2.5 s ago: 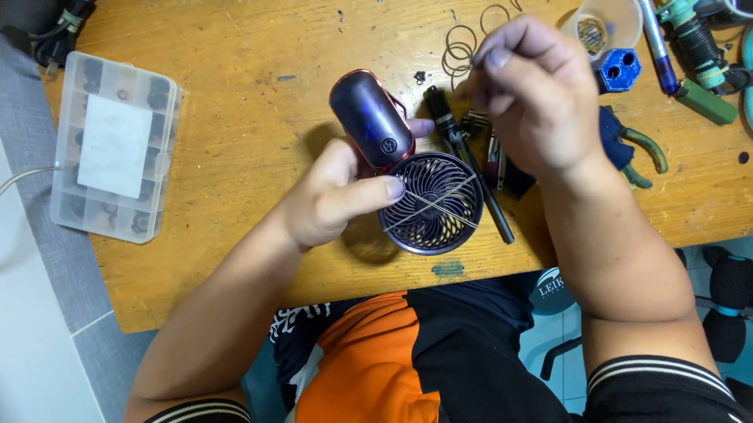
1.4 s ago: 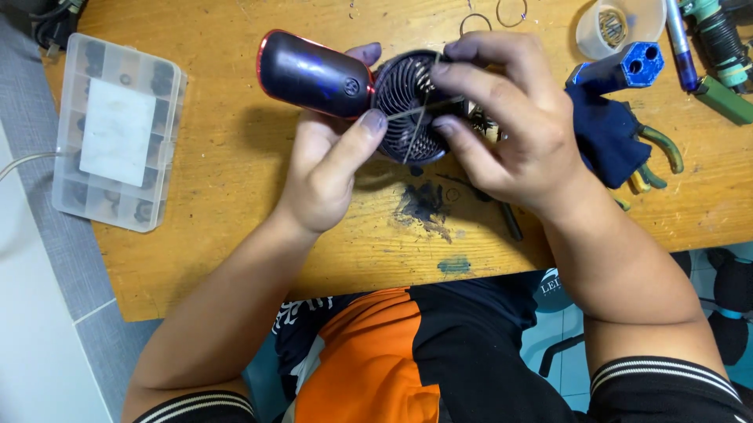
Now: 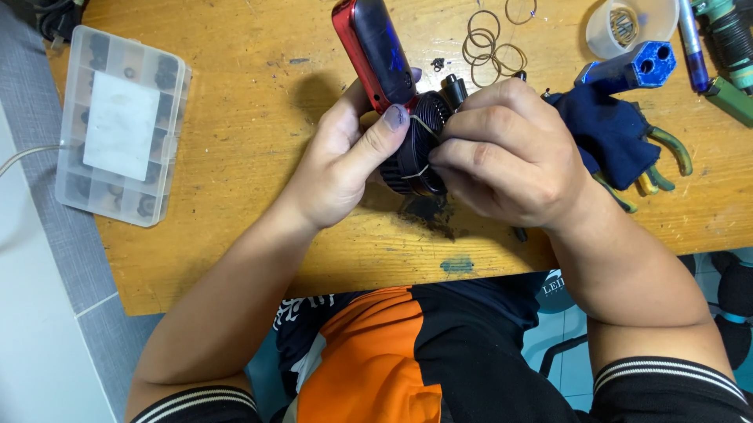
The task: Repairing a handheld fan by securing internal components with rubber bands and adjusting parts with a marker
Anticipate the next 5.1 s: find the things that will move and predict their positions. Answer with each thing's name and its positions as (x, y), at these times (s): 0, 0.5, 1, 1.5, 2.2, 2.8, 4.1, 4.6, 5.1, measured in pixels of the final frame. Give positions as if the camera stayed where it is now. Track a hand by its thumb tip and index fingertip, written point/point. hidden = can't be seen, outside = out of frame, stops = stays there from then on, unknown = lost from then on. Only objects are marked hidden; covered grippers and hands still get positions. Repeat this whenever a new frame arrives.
red and black handheld fan body with deep rear grille: (398, 115) (392, 111) (379, 107) (359, 103) (422, 153) (400, 125) (413, 126) (371, 116) (375, 124)
fan front cover with spiral grille and power button: (409, 103) (405, 102) (382, 93) (361, 94) (432, 145) (412, 120) (425, 123) (379, 111) (383, 112)
thin tan rubber band: (424, 125) (419, 116) (422, 115) (412, 112) (451, 168) (429, 152) (446, 162) (433, 150) (428, 148)
thin tan rubber band: (419, 173) (425, 173) (433, 138) (418, 131) (458, 211) (458, 105) (461, 122) (425, 107) (412, 108)
left hand: (400, 113)/(419, 80) (394, 106)/(405, 67) (383, 120)/(400, 69) (349, 120)/(381, 71) (431, 174)/(449, 124) (417, 180)/(417, 85) (435, 175)/(433, 103) (399, 145)/(369, 68) (421, 167)/(393, 67)
right hand: (439, 161)/(436, 148) (453, 170)/(455, 165) (437, 176)/(477, 153) (427, 188)/(478, 150) (450, 247)/(493, 189) (446, 152)/(446, 133) (473, 160)/(479, 158) (441, 165)/(458, 162) (460, 151)/(471, 155)

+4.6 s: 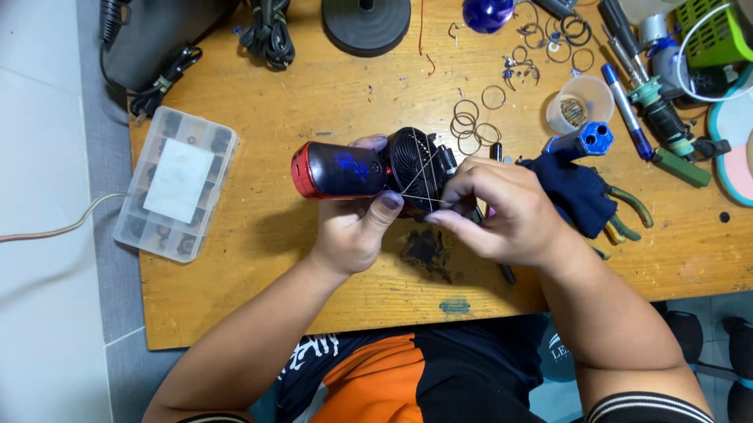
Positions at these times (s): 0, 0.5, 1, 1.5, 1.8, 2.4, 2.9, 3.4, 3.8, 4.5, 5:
red and black handheld fan body with deep rear grille: (379, 174) (382, 179) (363, 145) (378, 163) (348, 138) (368, 152) (388, 153) (387, 162) (383, 163) (373, 155) (355, 164)
fan front cover with spiral grille and power button: (385, 170) (388, 170) (359, 149) (374, 170) (342, 139) (353, 148) (400, 144) (397, 152) (396, 155) (382, 147) (356, 151)
thin tan rubber band: (426, 199) (422, 197) (425, 191) (430, 184) hidden hidden hidden hidden hidden hidden hidden
thin tan rubber band: (420, 168) (410, 168) (396, 142) (400, 142) (402, 143) (408, 143) (416, 175) (405, 204) (403, 208) (407, 213) (404, 216)
thin tan rubber band: hidden hidden hidden hidden hidden hidden hidden hidden hidden (406, 182) (382, 161)
left hand: (400, 195)/(378, 140) (416, 211)/(395, 140) (398, 179)/(381, 146) (428, 184)/(395, 159) (384, 163)/(362, 138) (385, 164)/(395, 150) (379, 176)/(399, 123) (391, 188)/(405, 136) (392, 187)/(405, 136) (380, 176)/(386, 131) (359, 166)/(370, 132)
right hand: (432, 209)/(445, 207) (447, 199)/(455, 202) (431, 206)/(441, 209) (426, 197)/(427, 191) (470, 149)/(460, 143) (493, 153)/(484, 118) (455, 202)/(430, 164) (420, 207)/(416, 196) (416, 210)/(416, 200) (433, 219)/(433, 215) (406, 217)/(407, 217)

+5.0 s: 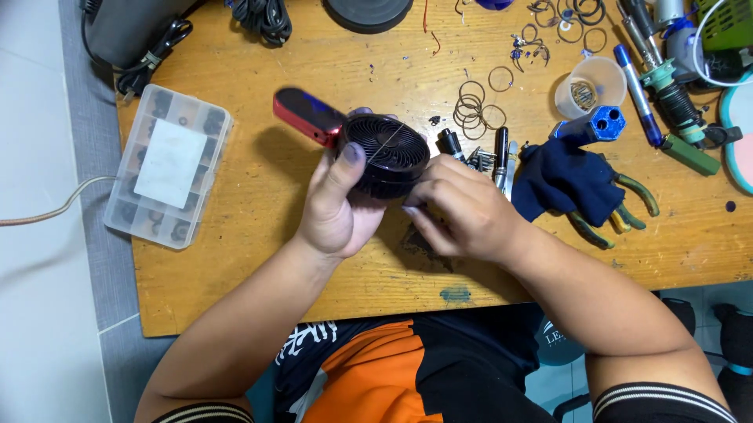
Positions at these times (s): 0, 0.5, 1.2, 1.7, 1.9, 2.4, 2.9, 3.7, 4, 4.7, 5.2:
red and black handheld fan body with deep rear grille: (355, 147) (360, 147) (342, 132) (376, 139) (377, 136) (395, 152) (398, 160) (423, 196) (423, 198) (401, 163) (404, 155)
fan front cover with spiral grille and power button: (356, 133) (362, 134) (342, 119) (383, 131) (385, 128) (412, 148) (414, 157) (439, 196) (439, 197) (418, 163) (425, 154)
thin tan rubber band: (384, 145) (396, 157) (417, 188) (485, 105) hidden hidden hidden hidden hidden hidden hidden
left hand: (359, 149)/(372, 113) (356, 153)/(382, 110) (356, 135)/(356, 100) (397, 166)/(392, 119) (387, 152)/(391, 108) (425, 187)/(415, 129) (403, 149)/(415, 131) (444, 199)/(440, 179) (444, 198)/(444, 178) (419, 163)/(422, 137) (431, 184)/(430, 142)
right hand: (408, 203)/(409, 203) (429, 179)/(422, 151) (436, 191)/(434, 190) (488, 109)/(491, 104) (496, 98)/(502, 75) (415, 229)/(411, 140) (413, 242)/(411, 159) (427, 177)/(429, 167) (428, 177)/(428, 169) (410, 220)/(420, 116) (419, 202)/(420, 143)

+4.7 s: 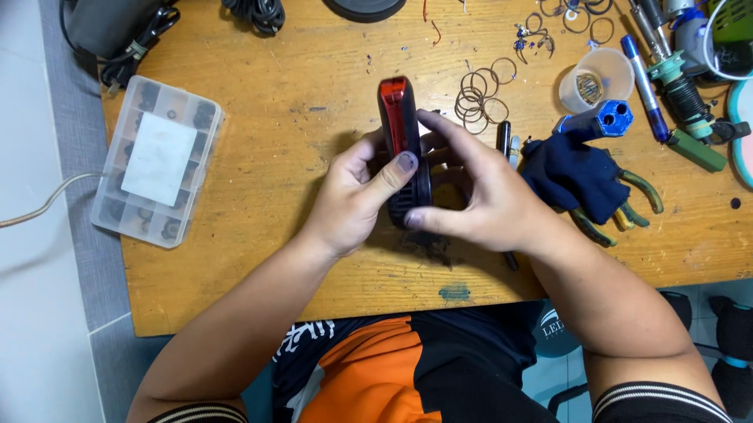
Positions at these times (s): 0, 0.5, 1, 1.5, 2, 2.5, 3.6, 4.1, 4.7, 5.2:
red and black handheld fan body with deep rear grille: (399, 159) (403, 151) (404, 154) (405, 156) (405, 157) (406, 157) (427, 199) stops
fan front cover with spiral grille and power button: (418, 159) (424, 150) (427, 153) (428, 152) (431, 153) (429, 152) (449, 199) stops
left hand: (419, 159)/(422, 131) (431, 182)/(430, 138) (430, 180)/(430, 138) (429, 178)/(429, 135) (427, 185)/(430, 139) (427, 179)/(424, 139) (444, 198)/(448, 165) (441, 194)/(444, 166) (446, 195)/(442, 164) (450, 192)/(449, 165)
right hand: (408, 219)/(420, 109) (418, 200)/(419, 138) (418, 200)/(423, 138) (423, 199)/(427, 141) (429, 194)/(429, 144) (421, 200)/(431, 142) (431, 169)/(430, 140) stops

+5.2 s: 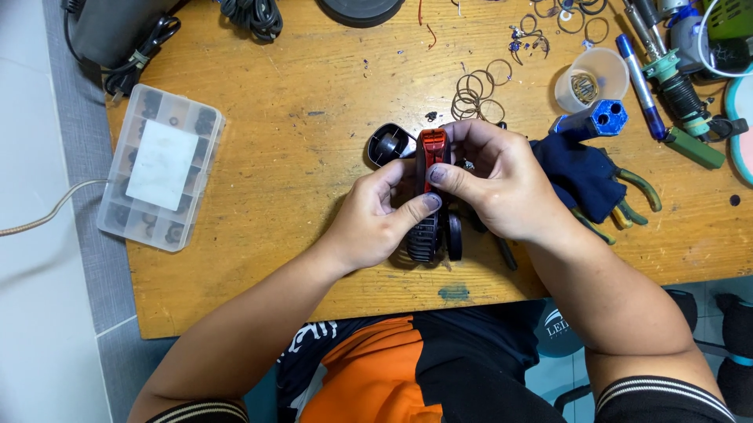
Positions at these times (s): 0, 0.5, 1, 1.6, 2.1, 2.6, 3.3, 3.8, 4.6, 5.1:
red and black handheld fan body with deep rear grille: (426, 200) (424, 198) (426, 198) (421, 217) (419, 217) (421, 218) (423, 215) (422, 215) (428, 220) (407, 203)
fan front cover with spiral grille and power button: (448, 200) (448, 198) (450, 198) (445, 217) (445, 217) (447, 216) (449, 212) (451, 212) (453, 215) (465, 198)
left hand: (446, 193)/(445, 167) (443, 192)/(443, 171) (442, 194)/(441, 167) (430, 219)/(421, 137) (429, 211)/(423, 144) (431, 210)/(420, 143) (432, 208)/(421, 144) (432, 207)/(421, 142) (437, 212)/(419, 152) (404, 178)/(416, 126)
right hand: (427, 170)/(429, 144) (428, 166)/(428, 143) (422, 169)/(426, 143) (426, 189)/(433, 142) (425, 183)/(427, 145) (426, 178)/(429, 142) (429, 175)/(429, 142) (432, 171)/(429, 139) (428, 185)/(439, 147) (446, 152)/(442, 124)

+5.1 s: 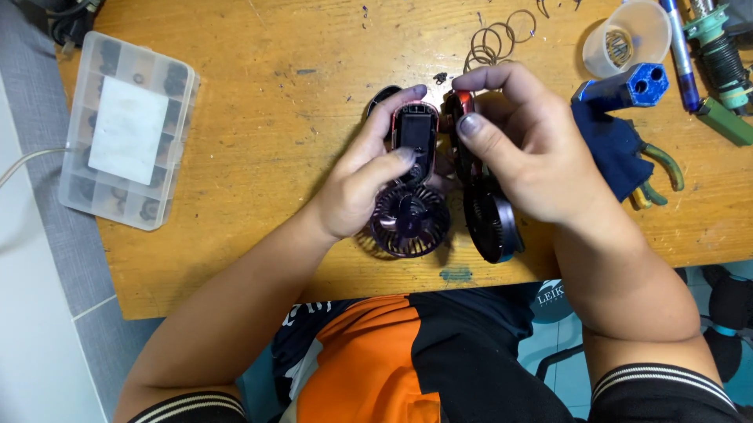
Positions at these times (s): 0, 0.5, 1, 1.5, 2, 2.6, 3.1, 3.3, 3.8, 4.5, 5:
red and black handheld fan body with deep rear grille: (412, 182) (317, 165) (307, 245) (346, 213) (337, 210) (348, 222) (381, 191) stops
fan front cover with spiral grille and power button: (480, 179) (464, 102) (348, 143) (361, 94) stops
left hand: (410, 154)/(425, 91) (316, 115)/(340, 88) (347, 227)/(343, 204) (390, 210)/(386, 192) (325, 202)/(335, 157) (373, 262)/(304, 168) (408, 237)/(396, 129) (409, 234)/(395, 124) (404, 226)/(392, 126) (403, 222)/(390, 128) (405, 233)/(393, 135)
right hand: (462, 124)/(457, 90) (538, 67)/(549, 25) (382, 189)/(394, 153) (427, 116)/(437, 82) (415, 165)/(413, 133) (358, 239)/(354, 191) (404, 205)/(404, 159) (405, 199)/(407, 159) (400, 198)/(406, 167) (401, 200)/(406, 167) (405, 203)/(412, 171)

